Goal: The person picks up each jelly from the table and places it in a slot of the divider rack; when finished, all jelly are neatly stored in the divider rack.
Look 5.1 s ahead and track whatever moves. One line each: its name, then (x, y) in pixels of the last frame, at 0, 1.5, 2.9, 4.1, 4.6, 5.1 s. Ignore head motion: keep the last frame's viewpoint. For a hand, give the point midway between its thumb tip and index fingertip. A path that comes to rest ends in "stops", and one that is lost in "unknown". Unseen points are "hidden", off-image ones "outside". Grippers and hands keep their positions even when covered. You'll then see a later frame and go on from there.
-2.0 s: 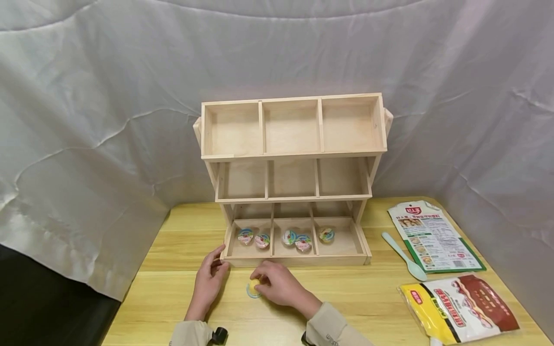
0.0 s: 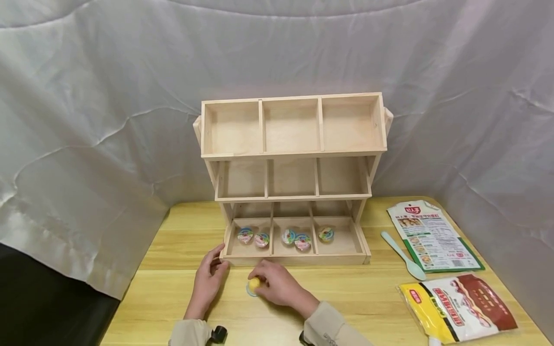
yellow jelly cup: (254, 285) (304, 237) (345, 237) (344, 241) stops
right hand: (253, 284) (298, 235) (345, 237) (340, 240) stops

